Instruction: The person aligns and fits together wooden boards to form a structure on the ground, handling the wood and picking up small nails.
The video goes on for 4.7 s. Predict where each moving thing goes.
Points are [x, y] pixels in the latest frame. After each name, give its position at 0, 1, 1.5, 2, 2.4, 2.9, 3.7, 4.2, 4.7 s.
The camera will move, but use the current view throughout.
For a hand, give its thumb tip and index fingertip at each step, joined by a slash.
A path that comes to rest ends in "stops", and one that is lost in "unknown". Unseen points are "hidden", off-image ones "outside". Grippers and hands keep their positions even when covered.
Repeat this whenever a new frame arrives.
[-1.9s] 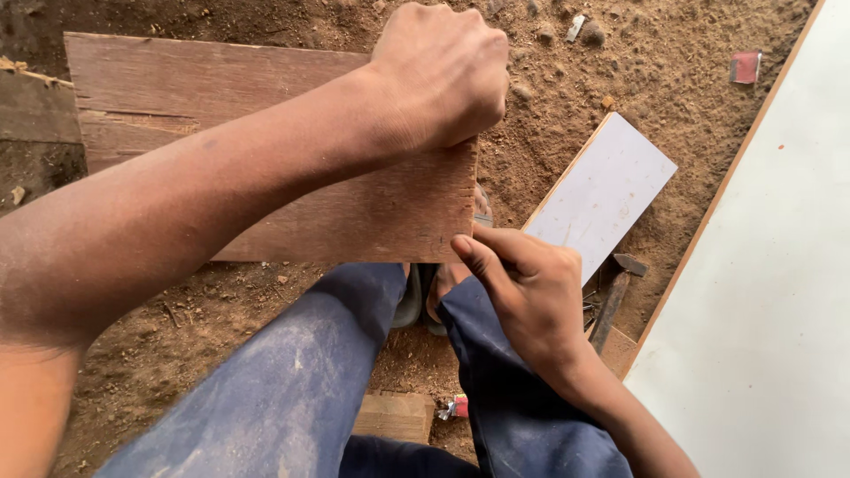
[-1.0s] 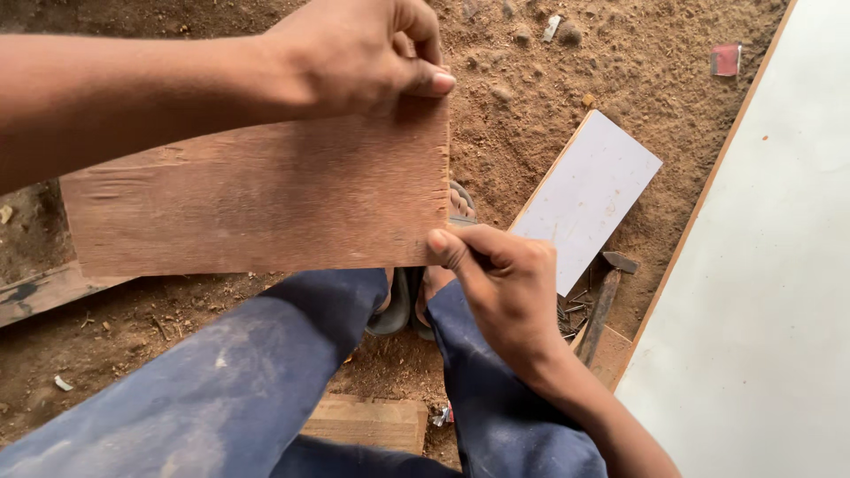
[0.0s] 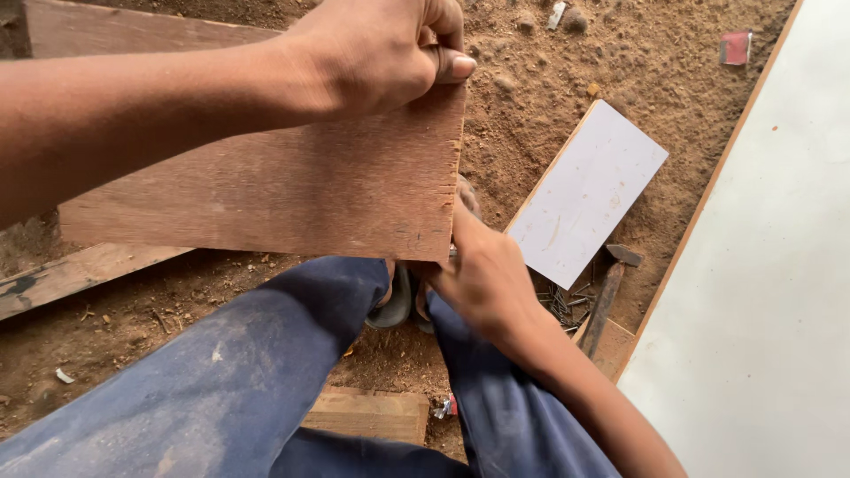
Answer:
reddish-brown plywood sheet: [259, 143] [273, 139] [270, 148] [280, 151] [280, 155] [273, 149] [277, 156] [286, 152] [285, 150]
left hand: [470, 61]/[448, 77] [509, 88]/[484, 93] [489, 79]/[463, 90] [494, 74]/[468, 82] [493, 75]/[466, 85] [491, 81]/[472, 85] [492, 77]/[473, 82] [485, 70]/[465, 80] [488, 74]/[463, 88]
right hand: [421, 254]/[429, 218] [427, 238]/[438, 230] [437, 268]/[440, 219] [435, 276]/[454, 230] [436, 276]/[448, 241] [433, 273]/[438, 261] [424, 257]/[429, 238] [425, 248]/[448, 211] [424, 251]/[442, 227]

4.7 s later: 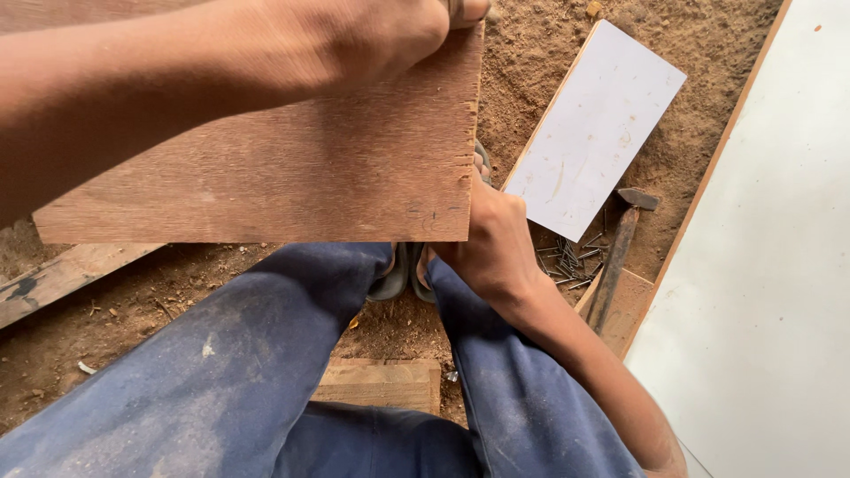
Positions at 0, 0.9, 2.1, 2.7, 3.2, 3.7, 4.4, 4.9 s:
reddish-brown plywood sheet: [255, 117] [251, 121] [282, 113] [255, 110] [234, 113] [237, 118] [249, 123] [244, 120]
left hand: [480, 8]/[452, 29] outside/[454, 14] outside/[435, 15] outside/[450, 13] outside/[449, 12] outside/[447, 3] outside/[462, 16] [483, 2]/[457, 24]
right hand: [421, 221]/[438, 193] [452, 228]/[458, 215] [442, 222]/[453, 222] [440, 112]/[473, 37] [445, 97]/[461, 29] [445, 100]/[460, 38] [454, 214]/[453, 200] [449, 213]/[448, 204]

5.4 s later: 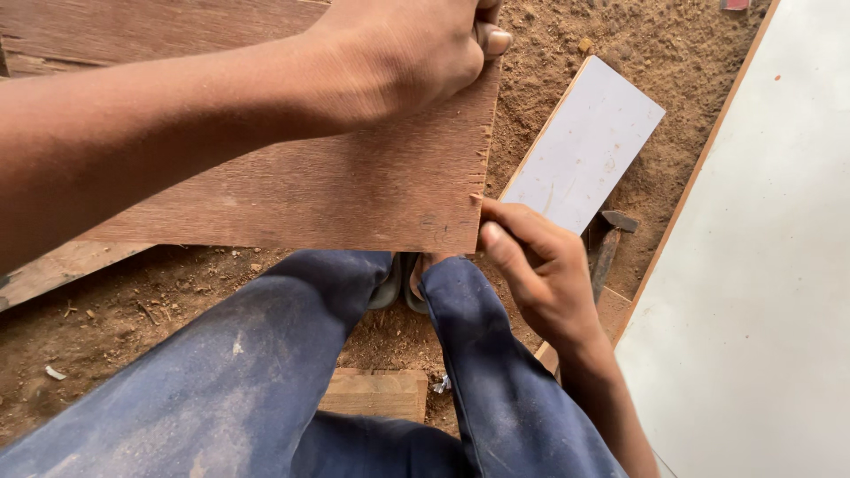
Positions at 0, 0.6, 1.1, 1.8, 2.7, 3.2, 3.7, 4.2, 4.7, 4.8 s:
reddish-brown plywood sheet: [266, 130] [261, 126] [281, 124] [280, 124] [323, 111] [330, 112] [347, 112] [340, 121] [330, 113] [324, 116]
small white laminated board: [582, 154] [573, 156] [572, 157] outside outside outside outside outside outside outside
left hand: [508, 31]/[469, 43] [515, 32]/[476, 40] [510, 34]/[469, 44] [509, 47]/[473, 52] [479, 24]/[497, 35] [498, 30]/[508, 44] [503, 43]/[506, 58] [514, 50]/[509, 68] [507, 39]/[506, 61] [505, 32]/[507, 49]
right hand: [480, 234]/[473, 201] [555, 184]/[608, 188] [574, 167]/[593, 175] outside unknown

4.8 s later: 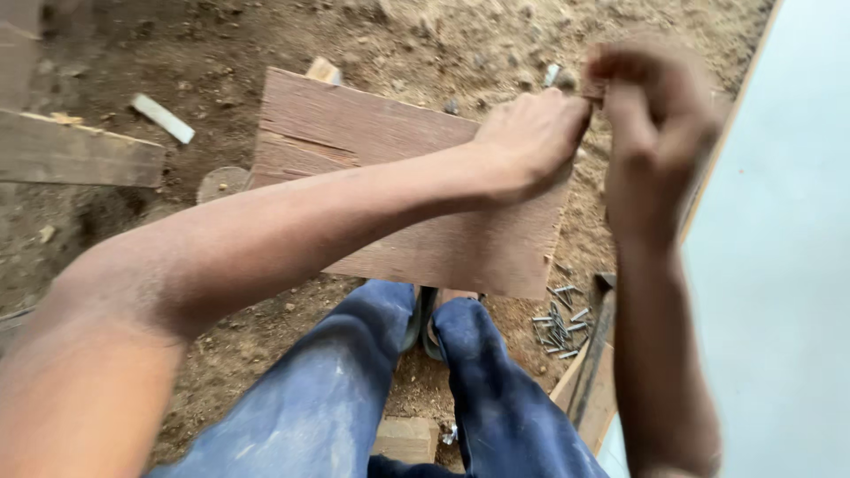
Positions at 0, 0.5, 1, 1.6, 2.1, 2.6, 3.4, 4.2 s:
reddish-brown plywood sheet: [402, 183] [400, 190] [394, 179] [398, 181] [398, 184] [438, 190] [441, 192] [443, 196]
left hand: [557, 131]/[557, 143] [585, 152]/[551, 156] [586, 145]/[546, 155] [587, 141]/[552, 153] [573, 129]/[543, 153] [593, 135]/[564, 146] [592, 134]/[557, 147] [595, 132]/[559, 150]
right hand: [612, 102]/[594, 75] [473, 276]/[483, 248] [474, 270]/[478, 258] [482, 265]/[487, 264] [481, 265]/[488, 259] [483, 261]/[495, 248] [483, 261]/[503, 233] [481, 261]/[493, 257]

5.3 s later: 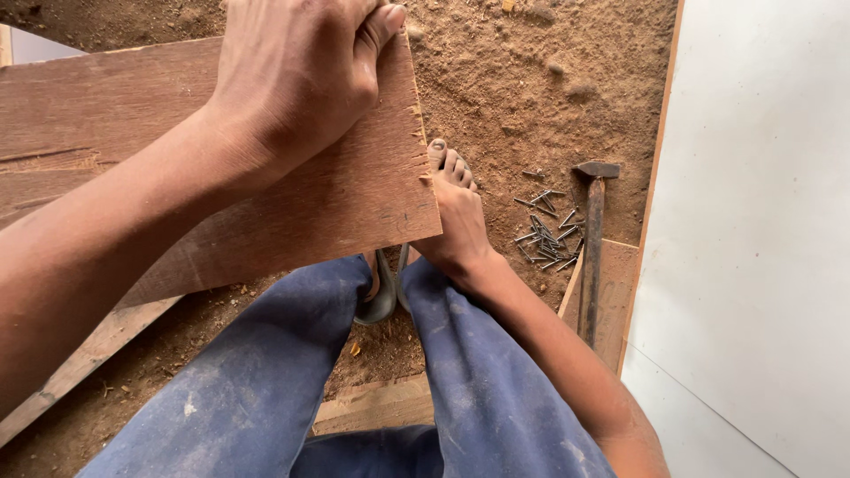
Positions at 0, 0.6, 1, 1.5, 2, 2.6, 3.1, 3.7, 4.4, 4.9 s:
reddish-brown plywood sheet: [219, 162] [207, 168] [187, 169] [181, 169] [183, 163] [185, 163] [184, 165] [190, 173] [222, 174] [196, 169]
left hand: [393, 14]/[362, 42] [382, 9]/[357, 35] [369, 14]/[348, 37] [363, 21]/[352, 32] [361, 24]/[353, 39] [367, 23]/[355, 36] [374, 25]/[358, 39] [379, 15]/[352, 48] [392, 43]/[365, 48] [385, 13]/[356, 52]
right hand: [396, 215]/[414, 172] [435, 237]/[428, 179] [440, 226]/[430, 209] [414, 220]/[412, 218] [420, 242]/[417, 212] [400, 238]/[409, 213] [402, 240]/[408, 219] [409, 215]/[411, 200] [414, 223]/[416, 217] [415, 212]/[413, 208]

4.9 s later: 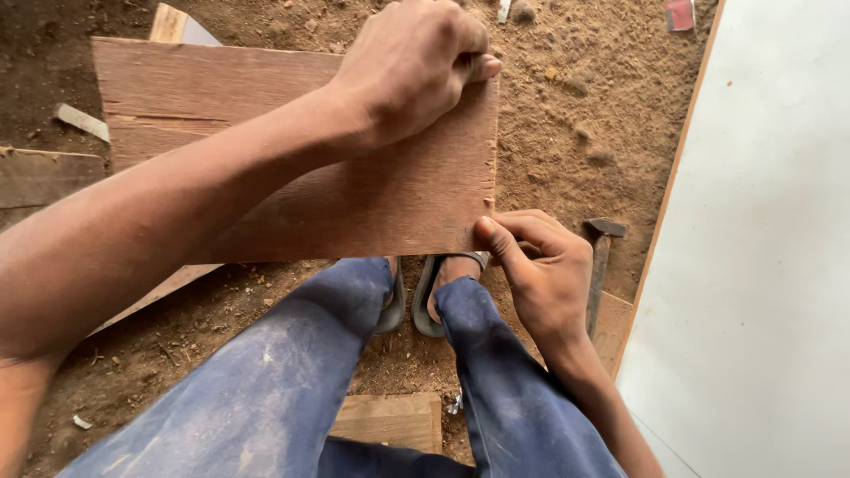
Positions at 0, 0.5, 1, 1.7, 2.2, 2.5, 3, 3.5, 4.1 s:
reddish-brown plywood sheet: [305, 153] [298, 152] [298, 164] [325, 156] [307, 163] [293, 164] stops
small metal nail: hidden hidden hidden hidden [559, 249] [503, 232] [517, 235] [482, 236] [484, 236]
left hand: [497, 58]/[461, 83] [494, 50]/[454, 66] [473, 54]/[433, 67] [497, 49]/[456, 65] [491, 62]/[457, 71] [485, 66]/[451, 73] [482, 71]/[449, 78] [474, 65]/[453, 74] [473, 129]/[460, 121]
right hand: [486, 226]/[480, 223] [489, 216]/[482, 218] [536, 189]/[519, 168] [553, 273]/[561, 272] [569, 244]/[570, 241] [518, 252]/[508, 235] [514, 250]/[513, 238] [487, 241]/[493, 223] [487, 242]/[495, 224]

